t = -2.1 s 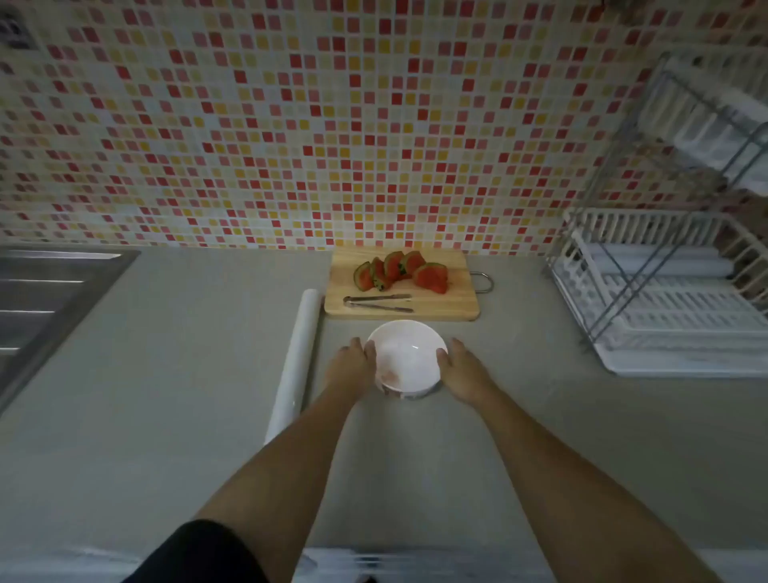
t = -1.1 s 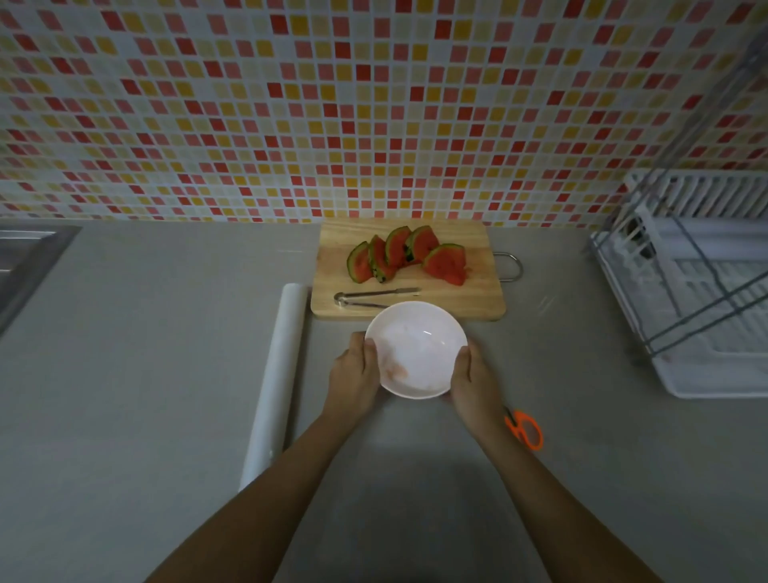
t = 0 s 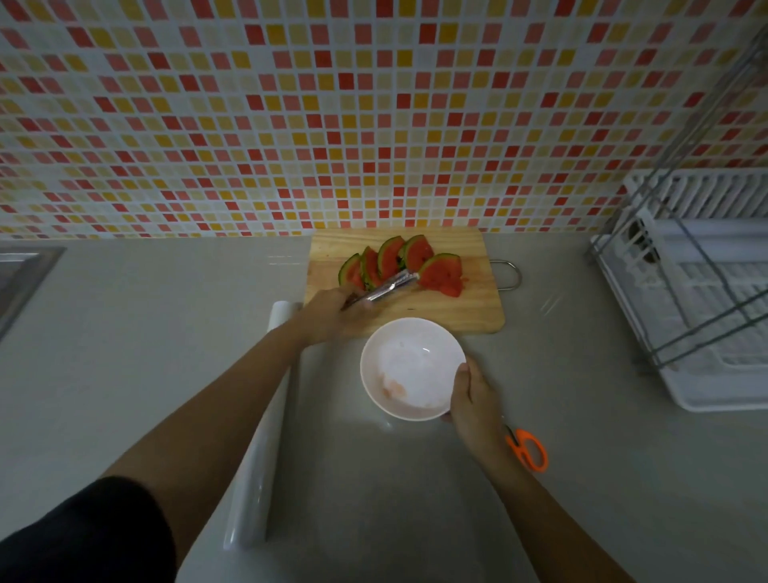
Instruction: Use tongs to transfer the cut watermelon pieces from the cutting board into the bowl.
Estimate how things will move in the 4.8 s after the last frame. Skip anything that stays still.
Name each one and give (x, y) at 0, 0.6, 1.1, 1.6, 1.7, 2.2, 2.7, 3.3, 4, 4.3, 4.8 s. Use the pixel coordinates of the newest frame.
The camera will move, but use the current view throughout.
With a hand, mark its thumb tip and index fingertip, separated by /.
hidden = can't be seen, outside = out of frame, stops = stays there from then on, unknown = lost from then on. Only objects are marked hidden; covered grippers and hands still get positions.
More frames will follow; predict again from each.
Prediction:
metal tongs: (382, 290) (404, 280) (365, 340) (378, 367) (376, 359) (384, 285) (402, 275) (402, 287) (380, 293) (367, 355) (362, 273)
watermelon slice: (442, 274) (444, 273) (421, 352) (409, 390) (404, 395) (396, 387) stops
watermelon slice: (416, 252) (416, 252) (416, 252) (416, 252) (416, 252) (416, 252) (416, 252) (428, 265) (428, 281) (415, 374) (411, 379)
left hand: (371, 298)/(363, 299) (394, 282)/(387, 295) (342, 336)/(343, 346) (369, 351)/(343, 358) (367, 344)/(345, 350) (377, 284)/(369, 303) (404, 272)/(382, 292) (407, 277)/(384, 298) (357, 301)/(352, 316) (348, 343)/(339, 354) (346, 272)/(331, 292)
right hand: (461, 365)/(454, 354) (461, 364)/(451, 355) (465, 358)/(443, 371) (466, 359)/(450, 361) (467, 359)/(451, 359) (464, 357)/(449, 358) (464, 357)/(447, 359) (464, 357)/(447, 357) (465, 354)/(442, 361) (467, 353)/(444, 369) (467, 353)/(447, 365)

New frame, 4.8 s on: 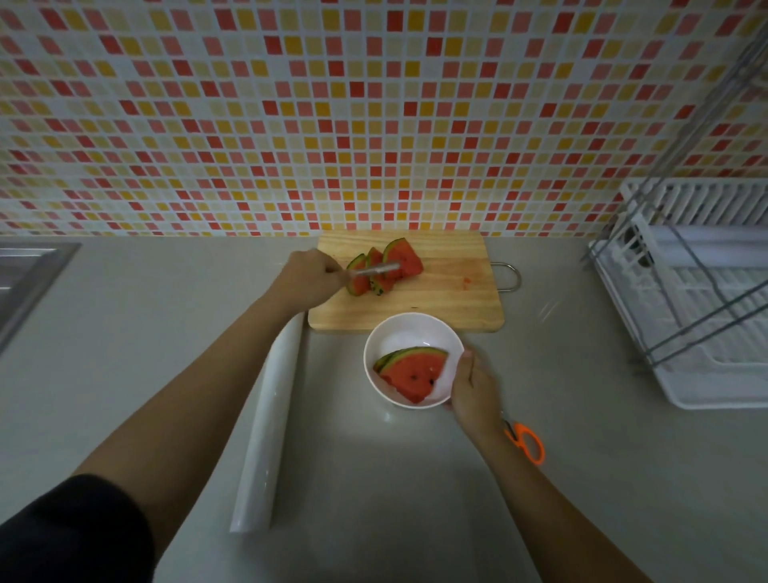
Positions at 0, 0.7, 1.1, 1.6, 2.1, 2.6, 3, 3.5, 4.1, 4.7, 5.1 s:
metal tongs: (367, 270) (370, 259) (371, 311) (354, 278) (358, 272) (355, 266) (349, 277) (355, 275) (384, 322) (333, 277) (337, 281)
watermelon slice: (403, 257) (402, 254) (416, 326) (409, 348) stops
watermelon slice: (378, 272) (378, 272) (378, 272) (378, 272) (378, 272) (382, 264) (382, 273) (396, 275) (414, 373) stops
left hand: (352, 269)/(337, 289) (358, 265)/(356, 275) (349, 313)/(352, 318) (339, 278)/(335, 287) (349, 280)/(345, 293) (345, 274)/(341, 275) (335, 284)/(339, 292) (338, 286)/(338, 297) (371, 319)/(382, 314) (321, 287)/(322, 298) (327, 288)/(327, 299)

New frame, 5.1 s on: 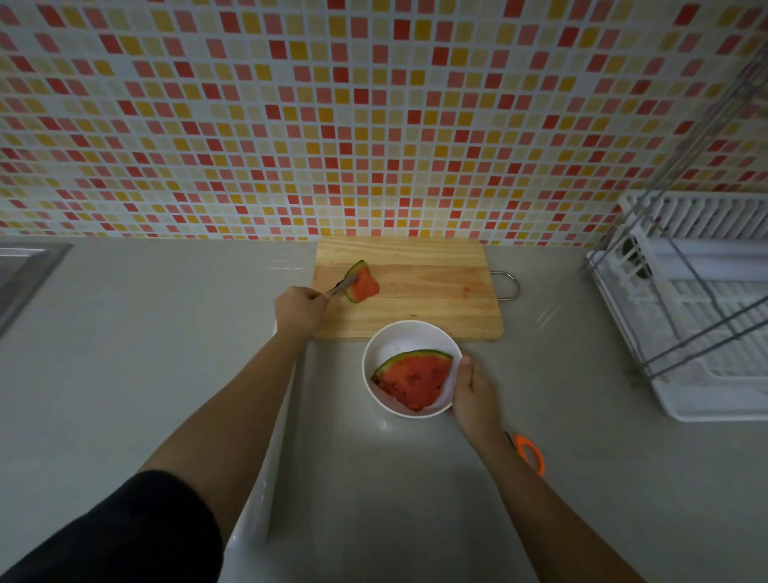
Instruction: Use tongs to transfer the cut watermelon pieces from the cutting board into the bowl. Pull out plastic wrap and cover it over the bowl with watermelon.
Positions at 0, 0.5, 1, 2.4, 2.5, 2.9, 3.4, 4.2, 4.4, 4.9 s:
white bowl: (413, 369) (413, 369) (412, 368) (413, 370) (413, 370) (413, 370) (400, 431) (404, 442) stops
metal tongs: (337, 287) (371, 317) (377, 314) (342, 269) (342, 269) (343, 278) stops
small watermelon slice: (361, 282) (410, 326) (392, 369) stops
roll of plastic wrap: (271, 451) (271, 451) (271, 451) (271, 451) (271, 451) (271, 451) (271, 451) (258, 447) (259, 452) (365, 399)
left hand: (327, 294)/(326, 306) (357, 318)/(361, 311) (364, 322)/(371, 312) (341, 282)/(332, 291) (344, 283)/(331, 288) (361, 304)/(370, 331) (349, 376)/(371, 390) (273, 398)/(271, 430) (275, 398)/(273, 430) (381, 307)/(366, 297)
right hand: (465, 356)/(445, 372) (466, 356)/(445, 369) (466, 358)/(446, 366) (467, 362)/(449, 378) (467, 363)/(448, 377) (467, 361)/(448, 376) (458, 404)/(436, 420) (463, 407)/(473, 386) (476, 397)/(483, 374) (474, 192)/(457, 186)

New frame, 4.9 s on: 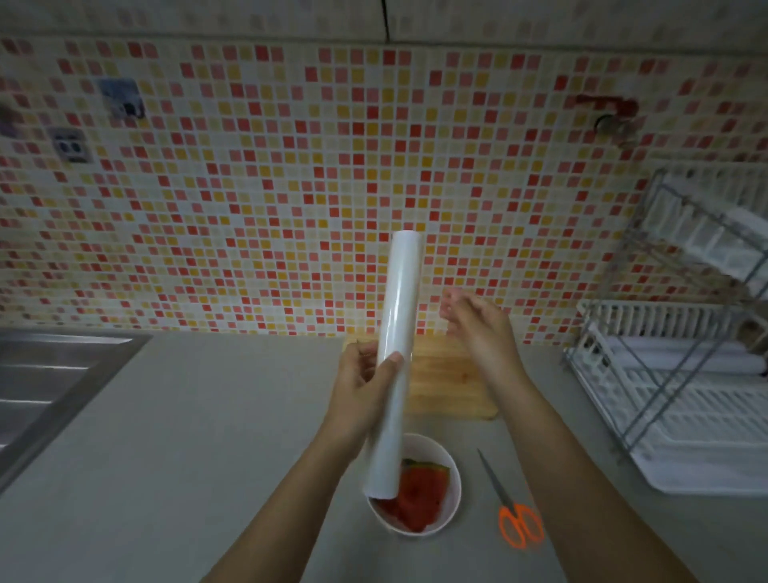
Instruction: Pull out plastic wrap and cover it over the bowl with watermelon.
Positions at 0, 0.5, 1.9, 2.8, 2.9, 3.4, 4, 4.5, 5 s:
roll of plastic wrap: (395, 361) (421, 366) (406, 328) (400, 290) (402, 289) (401, 289) (413, 396) (408, 434) (399, 466)
left hand: (398, 356)/(388, 352) (434, 367)/(412, 356) (414, 345)/(400, 330) (404, 309)/(394, 297) (405, 306)/(395, 296) (404, 305)/(396, 297) (433, 375)/(415, 369) (412, 399)/(416, 425) (413, 431)/(400, 432)
right hand: (450, 287)/(441, 284) (451, 252)/(455, 248) (459, 271)/(463, 261) (423, 376)/(422, 375) (423, 382)/(425, 388) (431, 402)/(425, 378) (453, 351)/(448, 379) (480, 395)/(472, 415) (484, 434)/(469, 441)

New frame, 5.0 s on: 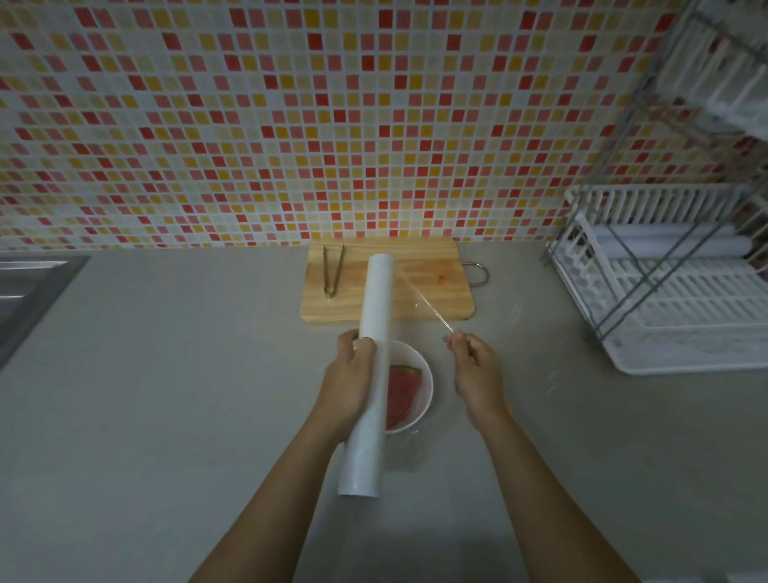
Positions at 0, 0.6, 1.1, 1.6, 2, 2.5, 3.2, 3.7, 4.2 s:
white bowl: (397, 387) (397, 387) (397, 387) (397, 387) (397, 387) (397, 387) (397, 387) (381, 385) (382, 385)
roll of plastic wrap: (371, 370) (353, 391) (341, 383) (329, 381) (327, 386) stops
left hand: (379, 338)/(367, 339) (362, 355)/(350, 363) (353, 357)/(334, 351) (342, 358)/(330, 357) (337, 359)/(336, 351) (334, 358)/(334, 354) (332, 358)/(333, 355) (334, 360)/(323, 360) (332, 363)/(321, 371)
right hand: (457, 334)/(442, 342) (459, 353)/(446, 360) (442, 353)/(430, 354) (433, 353)/(419, 355) (431, 355)/(431, 344) (434, 355)/(418, 349) (441, 350)/(414, 342) (438, 346)/(416, 361) (432, 356)/(419, 367)

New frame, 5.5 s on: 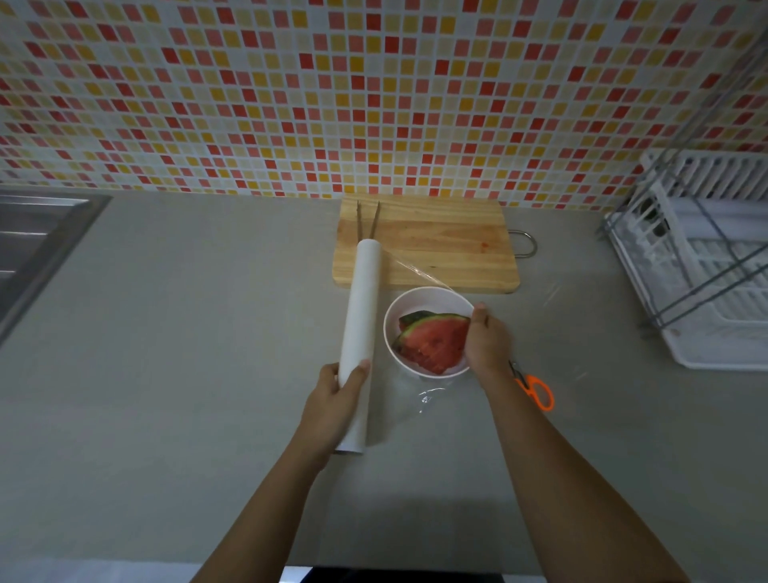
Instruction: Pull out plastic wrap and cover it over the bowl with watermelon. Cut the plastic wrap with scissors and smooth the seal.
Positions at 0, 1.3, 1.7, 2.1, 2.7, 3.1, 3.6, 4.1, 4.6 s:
orange-handled scissors: (528, 382) (528, 382) (521, 378) (543, 362) (458, 377) (424, 473) (380, 534) (363, 494) (357, 471)
left hand: (361, 364)/(352, 369) (356, 369)/(360, 379) (355, 369)/(359, 382) (354, 370)/(360, 385) stops
right hand: (485, 303)/(472, 318) (501, 305)/(481, 313) (524, 392)/(534, 386) (540, 372)/(548, 356) (430, 378)/(440, 358) (395, 459)/(409, 448) (366, 496)/(375, 510) (353, 473)/(359, 485) (353, 447)/(355, 459)

